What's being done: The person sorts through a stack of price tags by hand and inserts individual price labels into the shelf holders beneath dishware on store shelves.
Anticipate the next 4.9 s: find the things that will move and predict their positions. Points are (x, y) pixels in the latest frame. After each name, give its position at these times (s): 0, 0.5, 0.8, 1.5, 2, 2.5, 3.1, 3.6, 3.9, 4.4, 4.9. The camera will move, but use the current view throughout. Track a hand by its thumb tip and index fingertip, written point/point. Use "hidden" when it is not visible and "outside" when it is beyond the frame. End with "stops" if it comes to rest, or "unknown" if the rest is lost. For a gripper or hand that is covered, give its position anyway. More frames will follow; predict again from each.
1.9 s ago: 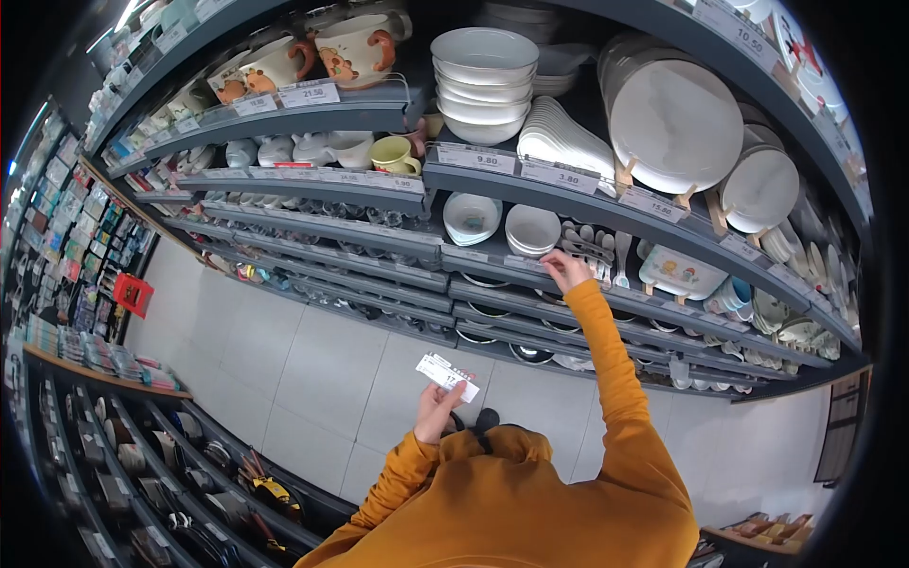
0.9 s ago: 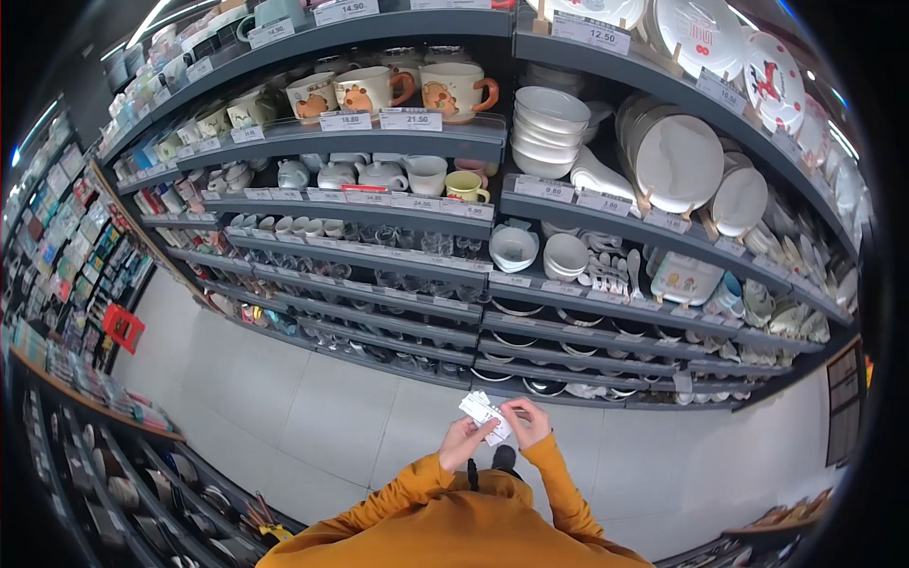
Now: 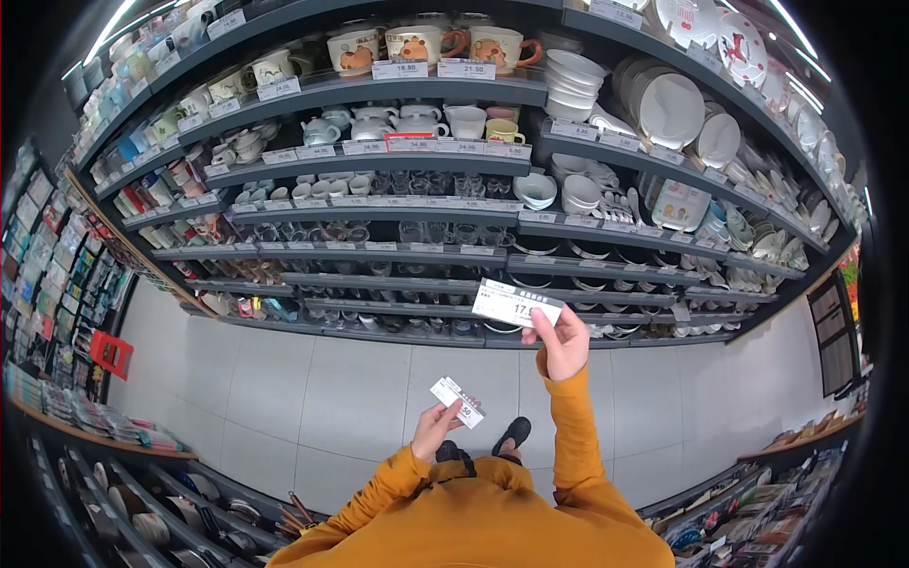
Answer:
white 17.90 price tag: (517, 305) (536, 313) (534, 310) (520, 299) (430, 295) (387, 300) (329, 227) (249, 189) (231, 154) (237, 157) (247, 151)
white 32.50 price tag: (457, 402) (468, 409) (467, 408) (463, 401) (415, 384) (362, 374) (329, 296) (261, 310) (204, 321) stops
left hand: (458, 403)/(470, 401) (465, 409)/(479, 407) (464, 408)/(479, 406) (459, 402)/(474, 399) (412, 385)/(427, 383) (357, 375)/(369, 371) (324, 297)/(331, 291) (252, 310)/(265, 313) (197, 322)/(207, 324) stops
right hand: (535, 314)/(530, 308) (555, 319)/(548, 313) (553, 319)/(547, 314) (537, 309)/(532, 303) (444, 302)/(440, 299) (397, 299)/(394, 298) (336, 232)/(336, 218) (256, 189)/(258, 186) (237, 154)/(236, 147) (242, 153)/(243, 148) (250, 146)/(252, 142)

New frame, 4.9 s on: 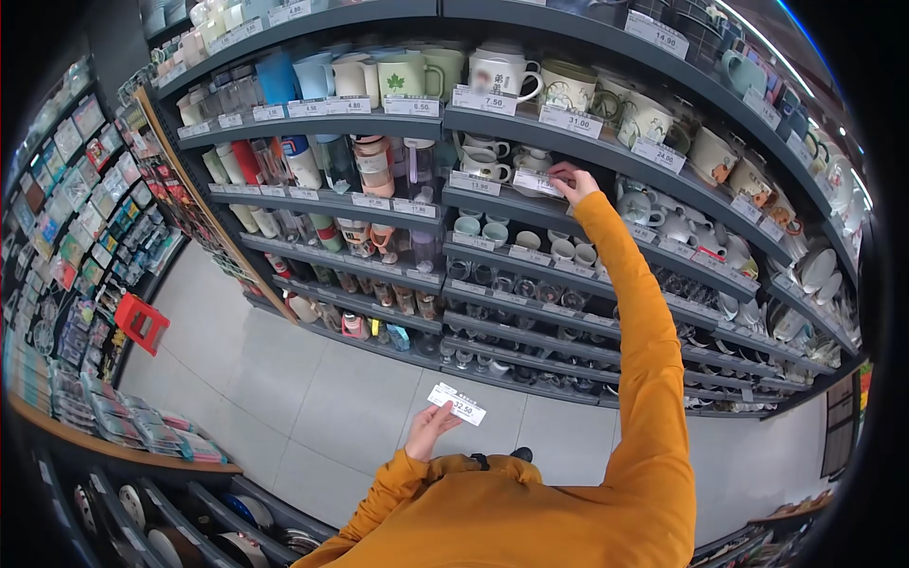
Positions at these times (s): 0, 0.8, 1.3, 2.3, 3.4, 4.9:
white 32.50 price tag: (456, 405) (446, 412) (457, 411) (464, 378) (612, 453) (269, 373)
left hand: (447, 404)/(460, 407) (438, 412)/(449, 412) (447, 411)/(458, 413) (452, 378)/(467, 378) (600, 497)/(610, 480) (241, 375)/(253, 381)
right hand: (552, 181)/(550, 173) (550, 188)/(548, 182) (550, 198)/(549, 184) (497, 390)/(498, 395) (631, 464)/(632, 470) (279, 357)/(282, 364)

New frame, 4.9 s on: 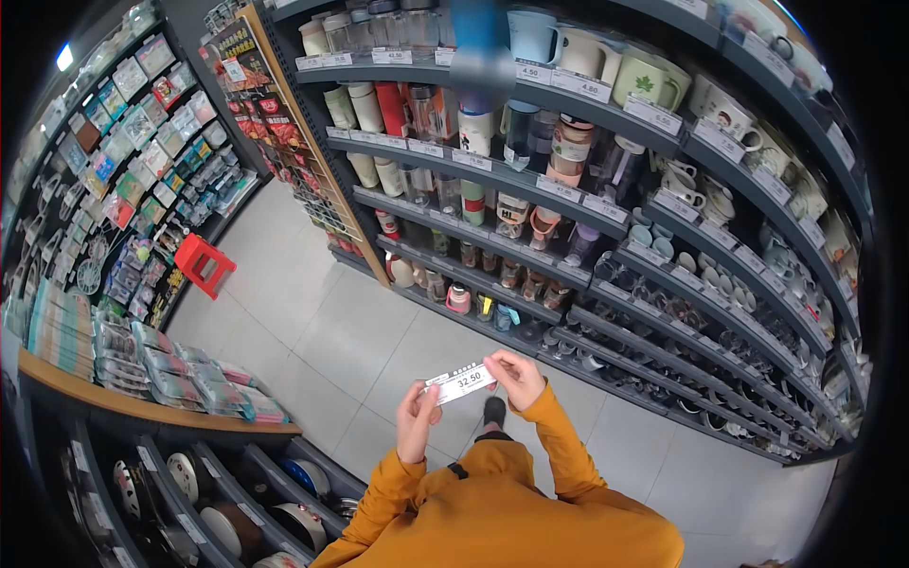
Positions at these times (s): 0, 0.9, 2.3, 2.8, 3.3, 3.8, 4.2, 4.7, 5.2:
white 32.50 price tag: (462, 381) (516, 167) (521, 182) stops
left hand: (429, 384)/(441, 390) (496, 144)/(498, 144) (501, 162)/(507, 155) (471, 243)/(470, 247) (430, 238)/(429, 238) (318, 251)/(324, 242) (300, 224)/(306, 229) (326, 239)/(331, 249) (354, 248)/(349, 266)
right hand: (486, 365)/(483, 372) (531, 156)/(532, 155) (533, 165)/(530, 160) (517, 224)/(520, 228) (453, 230)/(455, 228) (324, 235)/(328, 235) (312, 236)/(318, 240) (333, 237)/(339, 243) (383, 250)/(390, 254)

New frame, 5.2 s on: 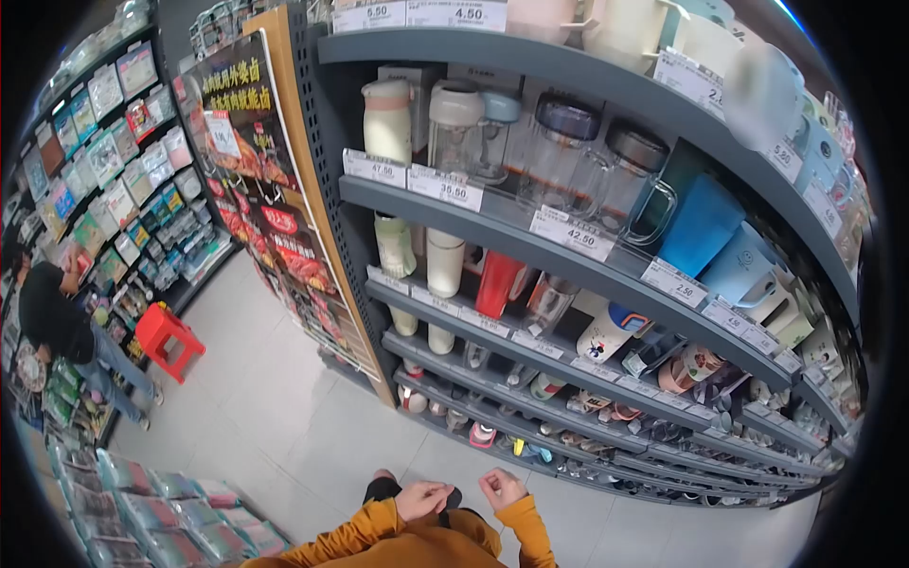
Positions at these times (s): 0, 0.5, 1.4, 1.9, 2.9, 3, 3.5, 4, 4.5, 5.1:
white 47.50 price tag: (375, 168) (375, 168) (383, 168) (391, 164) (341, 414) (332, 405) (325, 374) (318, 397) hidden hidden
stack of white price tags: hidden hidden hidden hidden hidden hidden hidden hidden (340, 397) (324, 410)
small white price tag: (435, 300) (435, 300) (435, 300) (435, 300) (435, 300) (435, 300) (435, 300) (387, 334) hidden hidden
left hand: (449, 489)/(441, 506) (466, 452)/(466, 453) (371, 162)/(371, 155) (379, 155)/(380, 151) (320, 403)/(328, 374) (320, 411)/(328, 385) (322, 369)/(336, 365) (316, 383)/(330, 394) (347, 384)/(361, 398) (330, 389)/(343, 388)
right hand: (480, 480)/(487, 482) (476, 465)/(481, 467) (327, 390)/(331, 388) (364, 277)/(366, 268) (348, 422)/(353, 422) (341, 417)/(344, 417) (402, 301)/(413, 292) (388, 341)/(392, 338) (396, 401)/(393, 406) (457, 367)/(463, 368)

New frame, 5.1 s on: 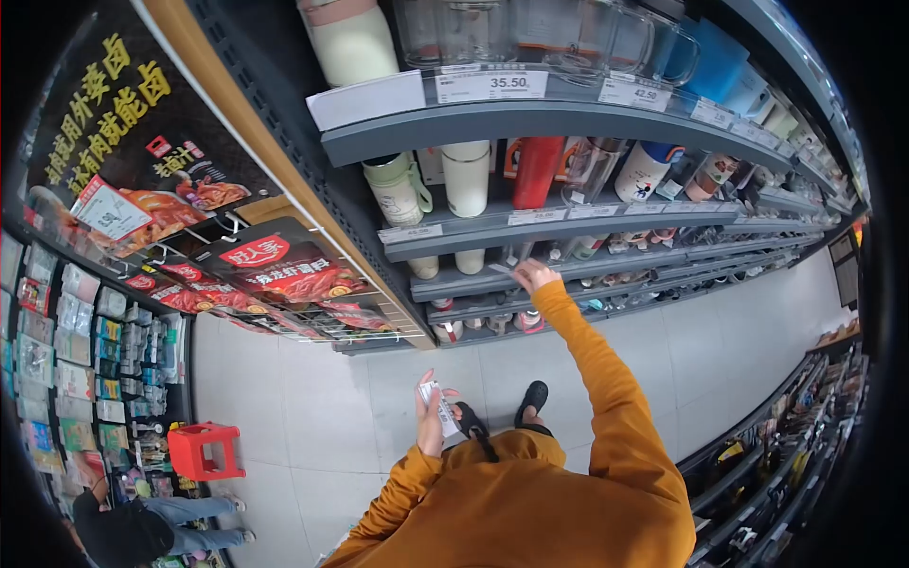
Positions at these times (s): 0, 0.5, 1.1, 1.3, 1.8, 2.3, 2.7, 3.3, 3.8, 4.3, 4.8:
stack of white price tags: (440, 409) (531, 369) (628, 362) (637, 351) (664, 337) (675, 320) (676, 290) (659, 296) (664, 297) (706, 320) (733, 317)
small white price tag: (592, 212) (592, 212) (575, 201) (577, 209) hidden hidden hidden hidden hidden hidden hidden
white 4.50 price tag: hidden hidden (742, 129) (742, 129) (742, 129) (755, 115) (670, 297) (647, 302) hidden hidden hidden
small white price tag: hidden hidden (709, 208) (709, 208) (709, 208) (709, 208) (709, 208) (717, 203) (663, 304) hidden hidden
small white price tag: (503, 270) (539, 378) hidden hidden hidden hidden hidden hidden hidden hidden hidden
small white price tag: hidden hidden hidden hidden hidden hidden hidden hidden hidden (675, 242) (740, 320)
left hand: (431, 386)/(437, 373) (527, 358)/(530, 353) (627, 349)/(617, 331) (633, 334)/(625, 320) (669, 325)/(661, 311) (678, 305)/(672, 287) (676, 271)/(673, 262) (663, 270)/(668, 274) (669, 280)/(667, 276) (708, 302)/(702, 293) (734, 299)/(728, 293)
right hand: (516, 275)/(521, 273) (546, 372)/(548, 371) (669, 205)/(668, 203) (694, 226)/(692, 223) (774, 189)/(775, 176) (782, 137)/(780, 134) (692, 278)/(686, 283) (730, 200)/(731, 198) (694, 292)/(688, 294) (679, 251)/(680, 246) (748, 307)/(744, 311)

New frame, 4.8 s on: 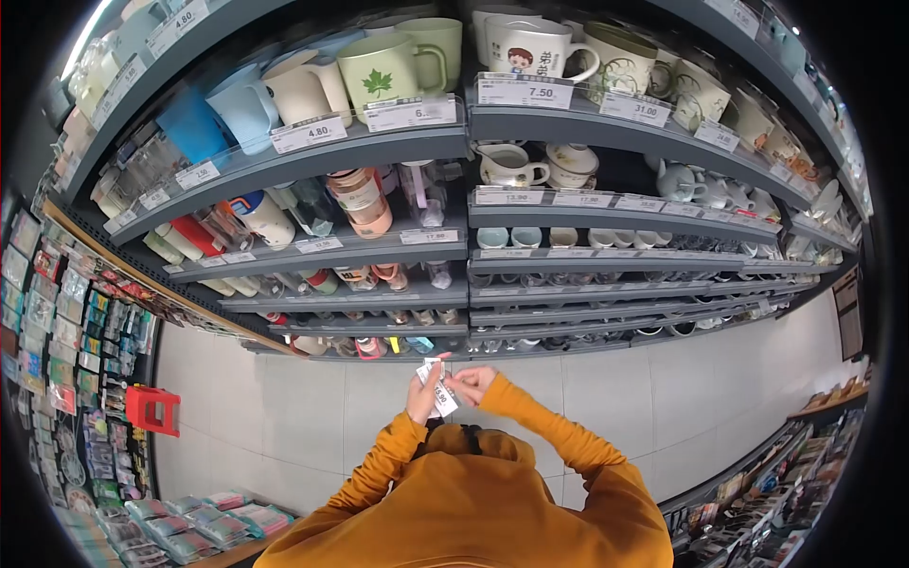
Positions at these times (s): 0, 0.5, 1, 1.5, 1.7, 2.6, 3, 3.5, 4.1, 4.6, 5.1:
stack of white price tags: (438, 388) (485, 401) (500, 352) (546, 308) (567, 319) (669, 364) (689, 374) (686, 385) (682, 388) stops
white 11.50 price tag: (504, 253) (504, 253) (504, 253) (560, 307) (579, 320) hidden hidden hidden hidden hidden hidden
white 35.50 price tag: (638, 203) (638, 203) (638, 203) (638, 203) (638, 203) (670, 367) (684, 381) (683, 392) stops
left hand: (436, 364)/(445, 355) (494, 375)/(506, 372) (500, 320)/(519, 326) (545, 279)/(554, 276) (568, 290)/(575, 286) (663, 338)/(661, 325) (690, 347)/(690, 336) (685, 358)/(688, 351) stops
right hand: (450, 381)/(453, 385) (511, 255)/(518, 244) (516, 252)/(520, 250) (572, 298)/(573, 297) (638, 205)/(640, 190) (706, 295)/(698, 295) (750, 155)/(745, 144) (742, 137)/(733, 135) (749, 136)/(738, 134) stops

